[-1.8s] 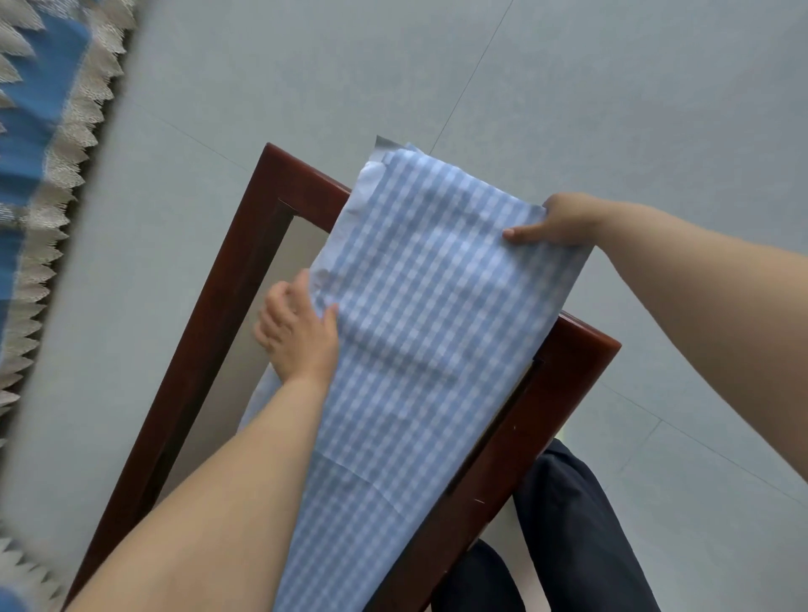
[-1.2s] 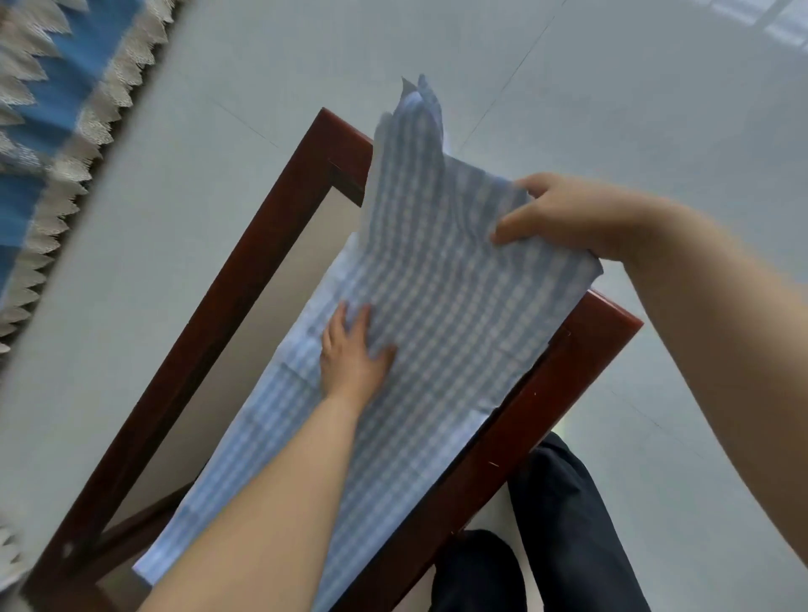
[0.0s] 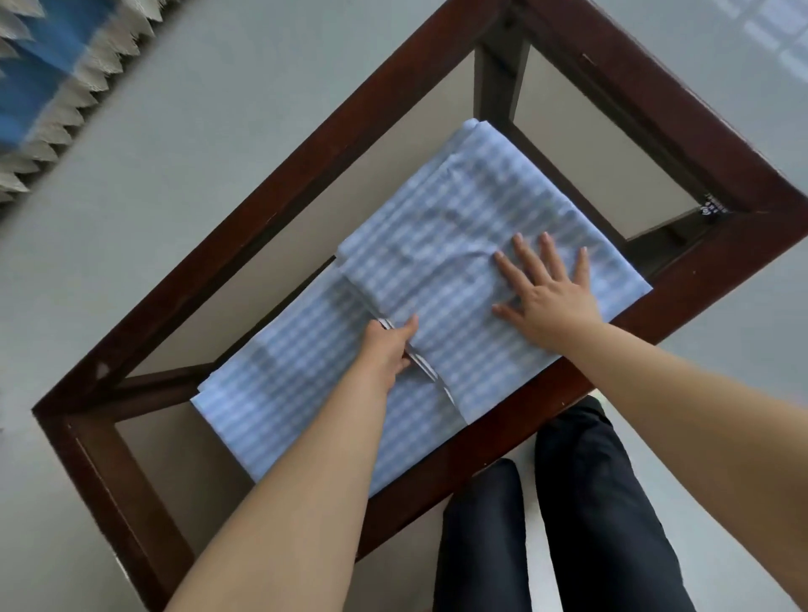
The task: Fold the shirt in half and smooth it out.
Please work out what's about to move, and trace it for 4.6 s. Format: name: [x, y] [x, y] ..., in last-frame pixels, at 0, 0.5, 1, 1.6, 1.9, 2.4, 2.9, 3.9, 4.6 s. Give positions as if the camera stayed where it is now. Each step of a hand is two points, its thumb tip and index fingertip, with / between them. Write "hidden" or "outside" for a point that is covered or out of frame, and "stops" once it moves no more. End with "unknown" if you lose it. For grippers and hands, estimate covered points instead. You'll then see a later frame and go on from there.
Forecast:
blue and white checked shirt: [423, 309] [423, 299] [420, 311] [413, 325] [445, 316] [489, 264] [494, 279] [529, 349] [509, 366]
left hand: [419, 314]/[411, 318] [435, 292]/[408, 249] [296, 409]/[251, 423] [274, 453]/[276, 442] [328, 352]/[313, 322] [535, 402]/[479, 342] [473, 401]/[489, 352] [488, 418]/[507, 377] [439, 325]/[446, 297]
right hand: [492, 299]/[500, 247] [461, 384]/[455, 333] [450, 396]/[449, 349] [428, 394]/[434, 349] [471, 341]/[454, 344] [569, 297]/[542, 323] [550, 336]/[546, 336] [521, 387]/[510, 353] [552, 374]/[540, 344]

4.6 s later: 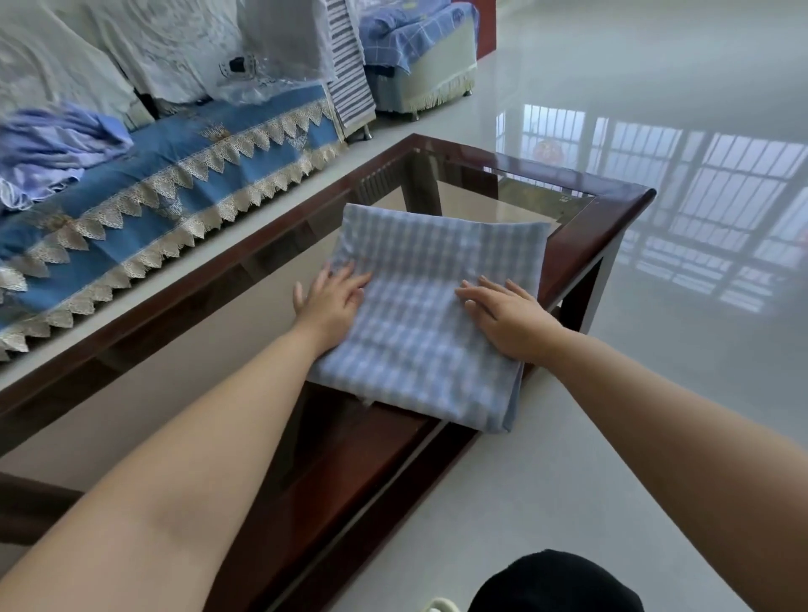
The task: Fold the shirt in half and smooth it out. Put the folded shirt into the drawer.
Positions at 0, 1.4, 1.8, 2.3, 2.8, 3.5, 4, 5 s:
blue and white checked shirt: [429, 309] [391, 273] [405, 303] [409, 312] [409, 322] [506, 411] outside outside
left hand: [361, 288]/[369, 272] [291, 305]/[294, 315] [308, 298]/[303, 315] [392, 277]/[394, 241] [400, 309]/[397, 274] [524, 411]/[494, 286] outside outside
right hand: [468, 298]/[457, 288] [508, 260]/[517, 288] [510, 270]/[526, 304] [418, 250]/[412, 214] [425, 286]/[499, 244] [630, 360]/[637, 372] unknown

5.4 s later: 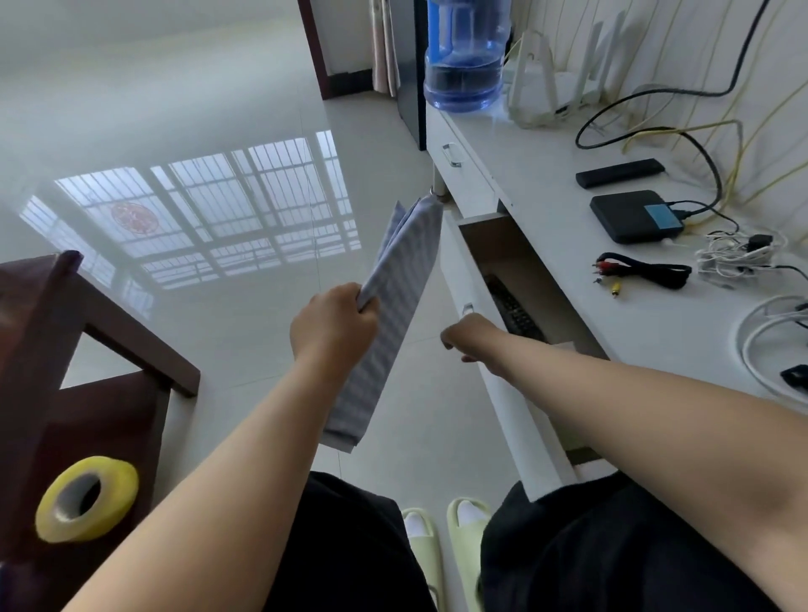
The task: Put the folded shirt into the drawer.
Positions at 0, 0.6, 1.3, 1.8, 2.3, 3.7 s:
blue and white checked shirt: [385, 318] [382, 319] [396, 315] [461, 292] [566, 354] [566, 374]
dark remote control in plastic wrap: [513, 309] [513, 309] [491, 322] [551, 310] stops
left hand: [363, 294]/[353, 319] [358, 294]/[353, 319] [372, 288]/[364, 314] [430, 263]/[427, 284] [541, 335]/[528, 329] [463, 300]/[463, 324]
right hand: [450, 340]/[462, 326] [394, 348]/[405, 340] [490, 366]/[517, 355] [523, 275]/[512, 286] [584, 274]/[573, 280] [539, 304]/[515, 288]

